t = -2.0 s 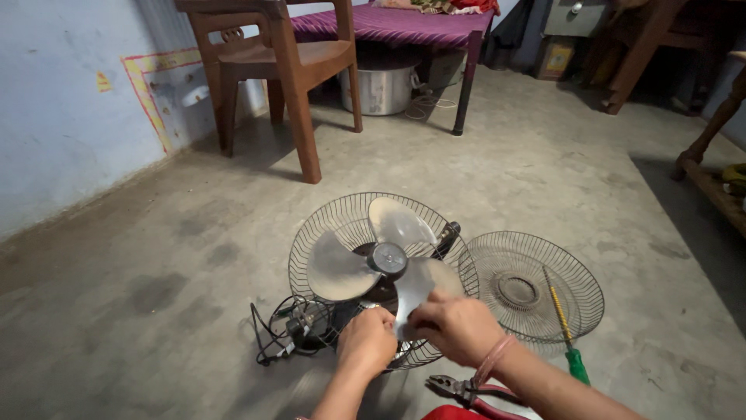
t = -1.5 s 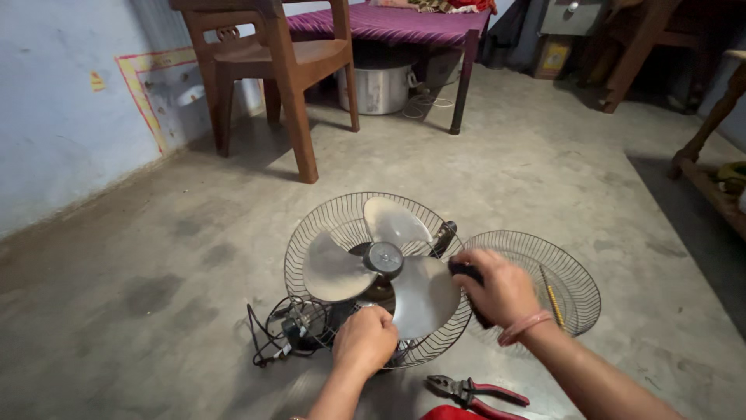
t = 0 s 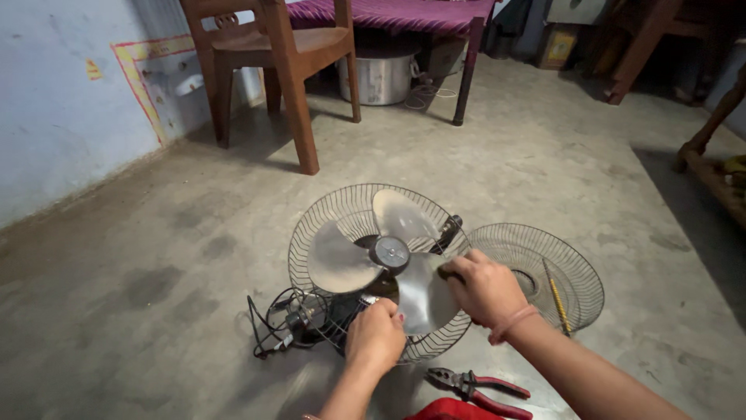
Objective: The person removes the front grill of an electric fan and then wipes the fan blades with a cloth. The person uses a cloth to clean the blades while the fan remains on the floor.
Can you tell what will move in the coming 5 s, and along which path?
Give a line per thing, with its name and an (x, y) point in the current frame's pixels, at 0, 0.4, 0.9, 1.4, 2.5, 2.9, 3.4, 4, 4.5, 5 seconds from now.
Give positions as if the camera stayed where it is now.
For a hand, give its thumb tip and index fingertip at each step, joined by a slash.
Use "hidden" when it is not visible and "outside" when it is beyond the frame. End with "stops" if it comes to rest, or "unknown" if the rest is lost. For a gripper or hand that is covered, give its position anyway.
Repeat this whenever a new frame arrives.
black cloth: (449, 272) (436, 264) (449, 306) (487, 310) (422, 280) (431, 316) (426, 316) (416, 330) (405, 323) (467, 295)
left hand: (401, 316)/(395, 317) (399, 317)/(393, 313) (397, 315)/(392, 315) (409, 315)/(387, 297) (435, 334)/(369, 276) (432, 331)/(369, 277) (431, 335)/(369, 278) (427, 338)/(368, 279) (422, 342)/(371, 279) (417, 349)/(364, 274)
right hand: (451, 281)/(446, 271) (435, 272)/(438, 263) (452, 311)/(445, 301) (478, 269)/(480, 262) (421, 284)/(414, 273) (430, 319)/(428, 312) (430, 316)/(427, 310) (423, 333)/(417, 325) (408, 328)/(404, 318) (446, 269)/(437, 257)

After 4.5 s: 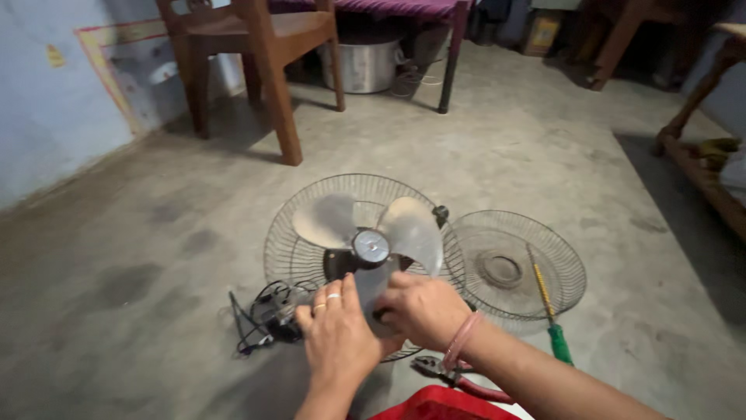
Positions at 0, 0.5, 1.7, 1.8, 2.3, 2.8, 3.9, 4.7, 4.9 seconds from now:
black cloth: (384, 314) (445, 284) (384, 277) (369, 275) (351, 267) (386, 254) (355, 280) (376, 316) (409, 307)
left hand: (402, 332)/(347, 271) (396, 340)/(341, 266) (393, 337)/(344, 261) (394, 338)/(341, 261) (399, 332)/(323, 255) (394, 333)/(325, 257) (390, 335)/(327, 255) (389, 335)/(337, 251) (389, 331)/(342, 255)
right hand: (387, 319)/(382, 309) (424, 258)/(414, 247) (397, 287)/(384, 262) (382, 283)/(377, 258) (352, 278)/(351, 259) (398, 264)/(391, 242) (359, 293)/(353, 272) (385, 318)/(375, 312) (418, 302)/(404, 306)

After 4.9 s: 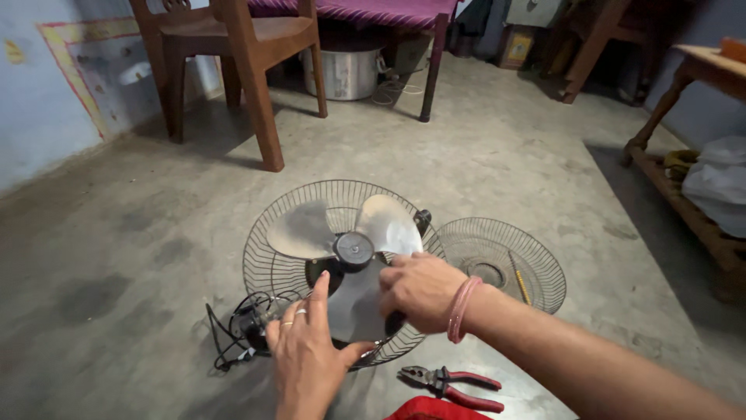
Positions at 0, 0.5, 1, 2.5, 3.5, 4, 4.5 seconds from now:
black cloth: (394, 320) (359, 336) (349, 337) (349, 334) (355, 332) (366, 330) (398, 298)
right hand: (403, 314)/(388, 319) (371, 340)/(361, 329) (360, 347)/(359, 329) (355, 343)/(351, 327) (363, 338)/(356, 325) (376, 336)/(365, 331) (408, 297)/(393, 294)

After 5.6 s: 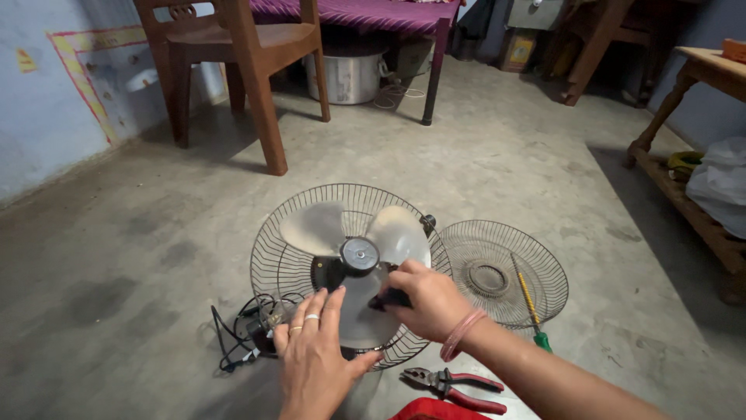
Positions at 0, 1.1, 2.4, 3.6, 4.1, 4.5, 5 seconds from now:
black cloth: (392, 299) (391, 277) (396, 260) (380, 247) (383, 264) (383, 277) (416, 235)
left hand: (377, 356)/(339, 283) (358, 315)/(356, 282) (352, 325)/(359, 285) (351, 318)/(359, 286) stops
right hand: (392, 311)/(384, 296) (389, 283)/(388, 266) (395, 287)/(386, 264) (384, 256)/(380, 242) (379, 271)/(383, 260) (381, 281)/(383, 270) (411, 244)/(416, 235)

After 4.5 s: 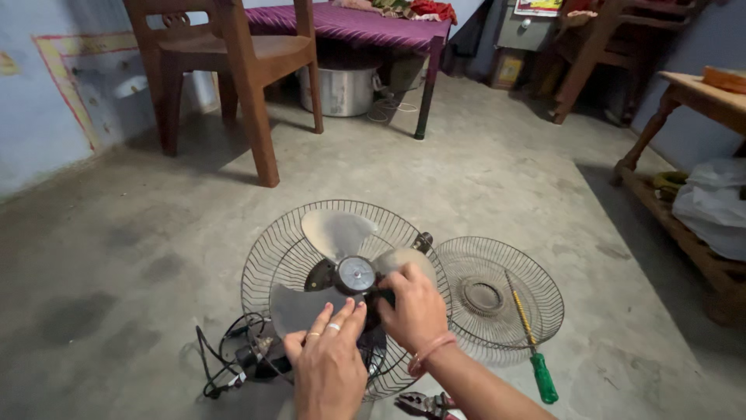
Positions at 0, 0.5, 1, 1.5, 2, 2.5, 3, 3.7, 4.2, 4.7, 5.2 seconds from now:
black cloth: (384, 296) (417, 254) (386, 265) (410, 303) (426, 290) (437, 305) (441, 312) (408, 293) (412, 306) (423, 299) (405, 329)
left hand: (349, 338)/(356, 305) (354, 337)/(359, 305) (350, 344)/(361, 307) (350, 338)/(360, 307) (349, 337)/(362, 309) (378, 342)/(357, 310) (427, 354)/(407, 295) (398, 356)/(392, 315) (419, 364)/(393, 318) (366, 330)/(355, 337) (359, 325)/(357, 339)
right hand: (382, 301)/(384, 289) (412, 263)/(416, 253) (385, 273)/(385, 264) (412, 316)/(408, 308) (425, 297)/(420, 287) (433, 303)/(435, 289) (440, 304)/(447, 297) (411, 302)/(404, 285) (401, 314)/(402, 293) (418, 306)/(416, 292) (406, 363)/(390, 353)

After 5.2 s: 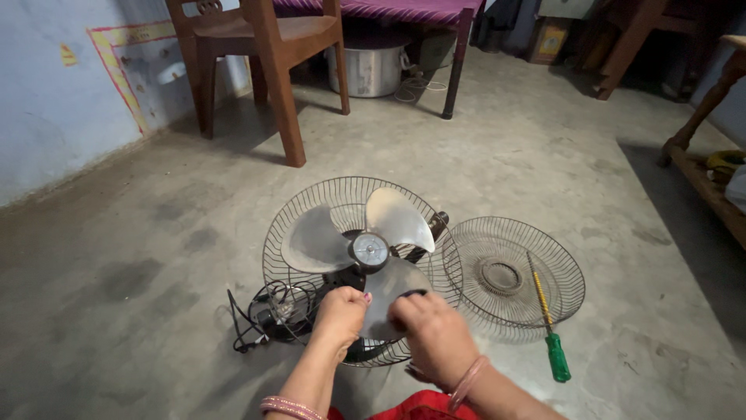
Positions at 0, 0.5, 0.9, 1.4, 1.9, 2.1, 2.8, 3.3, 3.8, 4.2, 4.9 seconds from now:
black cloth: (410, 297) (406, 304) (396, 309) (425, 303) (444, 286) (441, 316) (476, 312) (451, 313) (456, 314) (461, 297) (435, 294)
left hand: (371, 293)/(369, 307) (371, 295)/(367, 309) (369, 295)/(365, 305) (370, 290)/(364, 304) (380, 296)/(359, 288) (410, 315)/(353, 275) (425, 316)/(380, 269) (435, 299)/(421, 280) (429, 316)/(439, 295) (458, 337)/(463, 300) (428, 301)/(414, 286)
right hand: (411, 329)/(395, 319) (416, 331)/(403, 322) (404, 346)/(389, 335) (426, 324)/(416, 318) (435, 287)/(438, 273) (428, 294)/(426, 287) (490, 286)/(475, 279) (476, 303)/(464, 279) (460, 309)/(457, 295) (471, 286)/(455, 290) (456, 282)/(441, 294)

